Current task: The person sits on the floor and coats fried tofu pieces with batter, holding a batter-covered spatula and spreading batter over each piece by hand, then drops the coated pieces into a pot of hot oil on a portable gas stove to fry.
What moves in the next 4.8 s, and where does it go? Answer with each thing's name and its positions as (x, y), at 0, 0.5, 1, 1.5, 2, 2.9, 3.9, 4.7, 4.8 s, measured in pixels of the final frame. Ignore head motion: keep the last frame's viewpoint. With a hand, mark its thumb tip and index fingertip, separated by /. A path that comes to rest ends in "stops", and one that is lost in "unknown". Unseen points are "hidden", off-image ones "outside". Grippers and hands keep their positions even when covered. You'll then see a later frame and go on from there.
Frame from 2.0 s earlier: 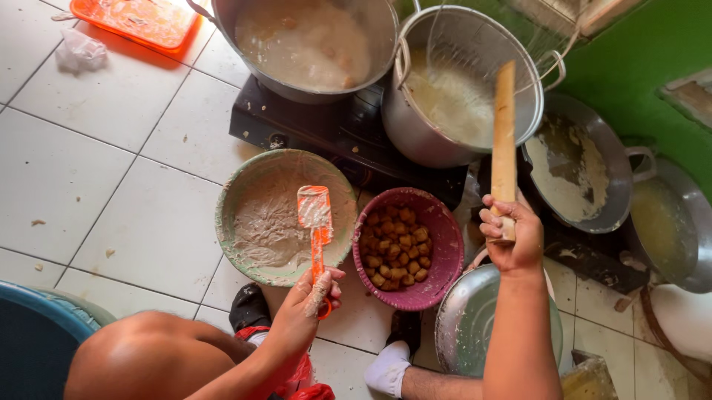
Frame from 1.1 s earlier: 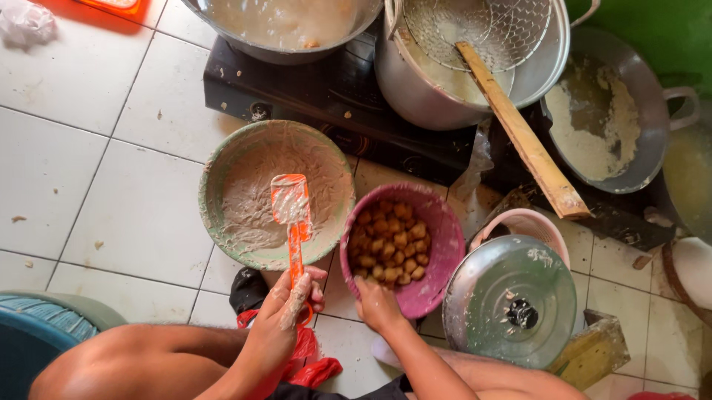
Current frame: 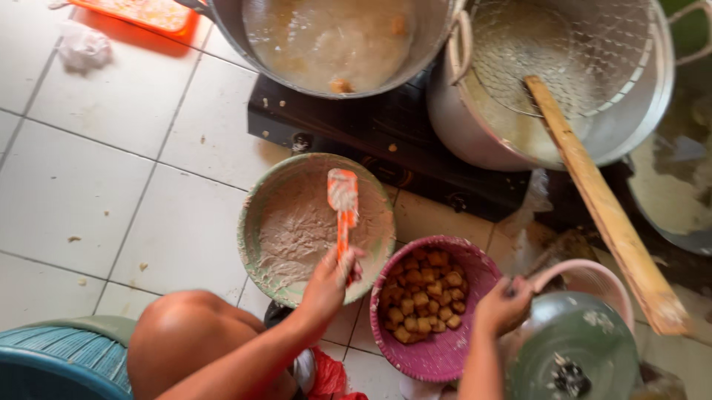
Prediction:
orange plastic spatula: (344, 214) (299, 244) (304, 241) (307, 237) (293, 244) (291, 257) (356, 293) (368, 281) (378, 280)
pink basket of fried tofu: (437, 308) (433, 323) (377, 241) stops
green bowl of batter: (316, 230) (316, 230) (316, 230) (316, 230) (315, 233) (231, 224) stops
large blue plastic colander: (50, 372) (50, 372) (50, 372) (50, 372) (50, 372) (50, 372) (50, 372) outside outside
left hand: (353, 250)/(364, 253) (309, 289)/(325, 287) (313, 286)/(328, 286) (319, 282)/(333, 282) (304, 291)/(322, 289) (301, 298)/(318, 297) (352, 331)/(352, 317) outside outside
right hand: (509, 272)/(519, 274) (459, 323)/(467, 308) (457, 353)/(464, 356) (375, 303)/(394, 298) (333, 295)/(354, 276) (395, 285)/(361, 279) (373, 311)/(342, 309) (364, 297)/(356, 293) (370, 295)/(363, 290)

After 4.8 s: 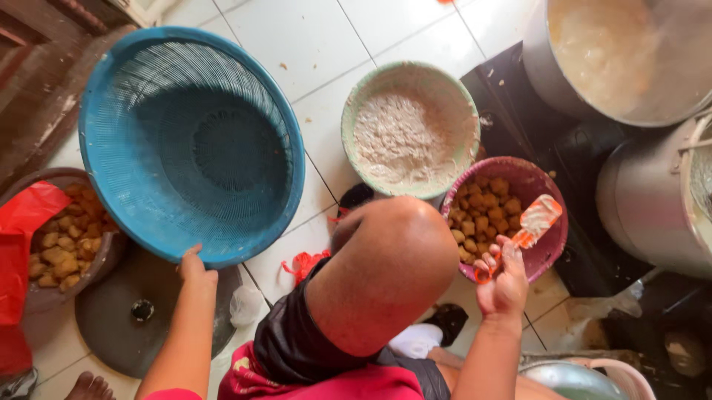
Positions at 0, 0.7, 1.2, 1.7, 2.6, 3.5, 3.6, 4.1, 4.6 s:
orange plastic spatula: (526, 237) (515, 243) (496, 222) (530, 211) (548, 188) (395, 181) (391, 194) (512, 162) (697, 223)
large blue plastic colander: (192, 147) (260, 122) stops
fried tofu piece: hidden hidden hidden (502, 209) (512, 203) (434, 224) (429, 230) (475, 240) (640, 253)
right hand: (510, 242)/(503, 237) (494, 246)/(491, 250) (474, 224)/(481, 231) (507, 218)/(502, 213) (520, 210)/(518, 194) (410, 189)/(409, 190) (401, 202)/(405, 205) (512, 192)/(507, 187) (654, 255)/(646, 255)

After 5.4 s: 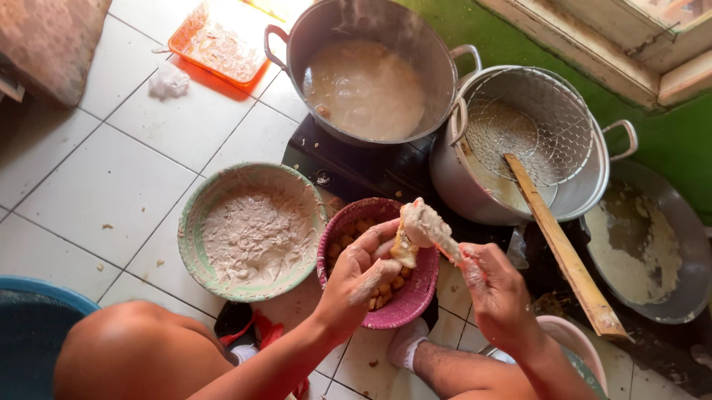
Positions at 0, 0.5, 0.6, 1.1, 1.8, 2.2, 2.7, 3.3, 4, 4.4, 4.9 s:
orange plastic spatula: (444, 241) (463, 240) (508, 230) (561, 218) (507, 238) (474, 234) (474, 228) (457, 250) (501, 234) (522, 232) (515, 235)
fried tofu piece: (404, 249) (366, 195) (364, 178) hidden hidden hidden hidden hidden hidden hidden hidden
fried tofu piece: hidden hidden hidden hidden (394, 253) (452, 276) (443, 265) (426, 251) (359, 157) hidden hidden
left hand: (402, 257)/(410, 222) (377, 204)/(373, 192) (371, 183)/(364, 173) (367, 166)/(368, 135) (394, 261)/(389, 251) (447, 298)/(435, 284) (431, 263)/(434, 261) (426, 278)/(404, 205) (370, 166)/(353, 134) (362, 170)/(365, 145) (351, 269)/(351, 258)
right hand: (465, 262)/(458, 249) (489, 264)/(473, 257) (518, 250)/(484, 259) (585, 250)/(537, 249) (499, 274)/(490, 278) (450, 280)/(456, 271) (452, 277)/(451, 266) (469, 264)/(463, 245) (514, 258)/(480, 265) (540, 258)/(499, 264) (533, 265)/(489, 266)

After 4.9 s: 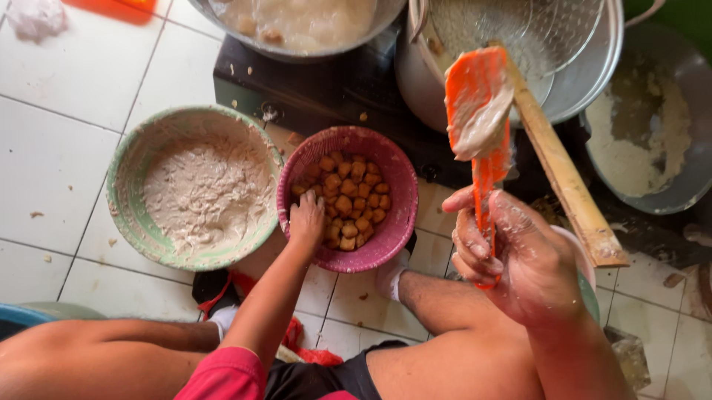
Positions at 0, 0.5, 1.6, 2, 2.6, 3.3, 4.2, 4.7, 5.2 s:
orange plastic spatula: (486, 159) (336, 177) (199, 221) (348, 178) (447, 167) (434, 168) (515, 150) (514, 148) (488, 155)
fried tofu piece: hidden hidden hidden hidden (413, 218) (377, 167) (291, 82) hidden hidden
left hand: (321, 209)/(319, 197) (331, 229)/(330, 221) (308, 244)/(311, 241) (288, 249)/(276, 240) (398, 230)/(384, 192) (374, 189)/(375, 155) (298, 91)/(277, 75) (332, 179)/(331, 155) (343, 213)/(348, 197)
right hand: (509, 196)/(454, 204) (354, 208)/(351, 194) (225, 238)/(219, 233) (354, 223)/(359, 226) (412, 226)/(414, 214) (454, 208)/(433, 192) (521, 182)/(479, 178) (533, 186)/(481, 187) (511, 191)/(455, 199)

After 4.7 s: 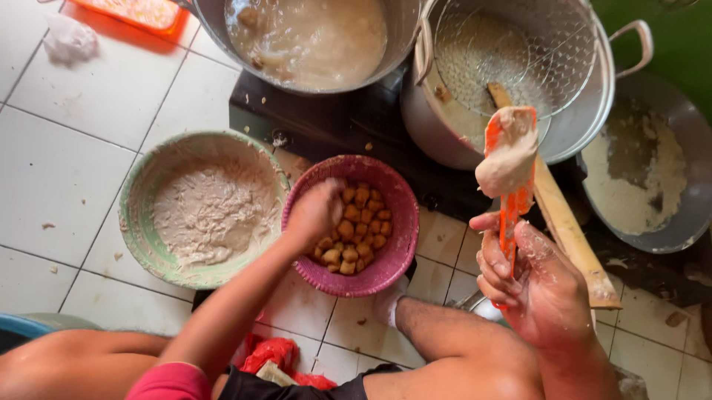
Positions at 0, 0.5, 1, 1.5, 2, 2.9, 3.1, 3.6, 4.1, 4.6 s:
orange plastic spatula: (513, 191) (488, 198) (465, 205) (473, 205) (464, 220) (474, 234) (507, 217) (512, 218) (500, 231) (472, 225)
fried tofu piece: hidden hidden (382, 217) (427, 267) (390, 218) (348, 172) (301, 153) hidden hidden hidden
left hand: (338, 205)/(337, 183) (346, 238)/(352, 222) (380, 217)/(373, 208) (403, 256)/(412, 267) (402, 217)/(407, 212) (359, 187)/(357, 165) (311, 147)/(311, 152) (346, 222)/(341, 198) (323, 239)/(321, 229) (378, 226)/(386, 217)
right hand: (530, 228)/(481, 225) (509, 234)/(456, 238) (440, 259)/(446, 257) (454, 265)/(447, 249) (472, 249)/(433, 258) (491, 258)/(493, 236) (519, 242)/(477, 242) (534, 251)/(482, 253) (519, 263)/(470, 264) (461, 270)/(447, 266)

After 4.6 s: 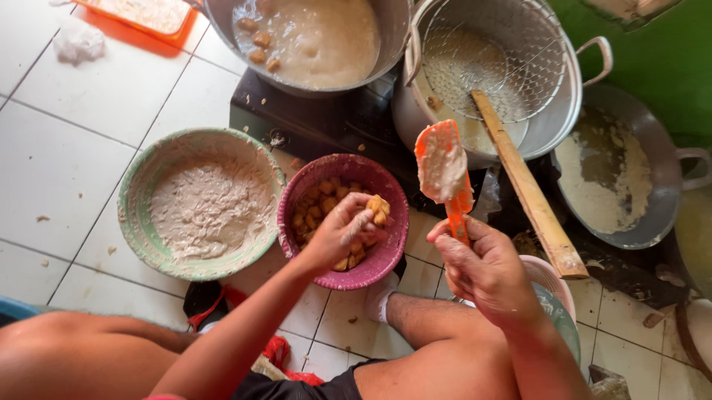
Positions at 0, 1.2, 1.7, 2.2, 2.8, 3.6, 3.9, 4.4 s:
orange plastic spatula: (455, 199) (415, 192) (426, 215) (448, 195) (483, 189) (297, 211) (253, 221) (233, 259)
fried tofu piece: (378, 209) (381, 206) (362, 206) (302, 182) hidden hidden hidden hidden
left hand: (370, 213)/(378, 206) (389, 214)/(372, 175) (376, 231)/(322, 141) (316, 180)/(298, 168) (322, 171)/(317, 154) (329, 238)/(328, 236) (304, 252)/(301, 242) (264, 260)/(266, 265)
right hand: (446, 239)/(433, 238) (431, 229)/(416, 228) (442, 232)/(448, 217) (462, 213)/(458, 202) (498, 216)/(462, 225) (320, 222)/(317, 212) (275, 223)/(277, 221) (255, 252)/(248, 250)

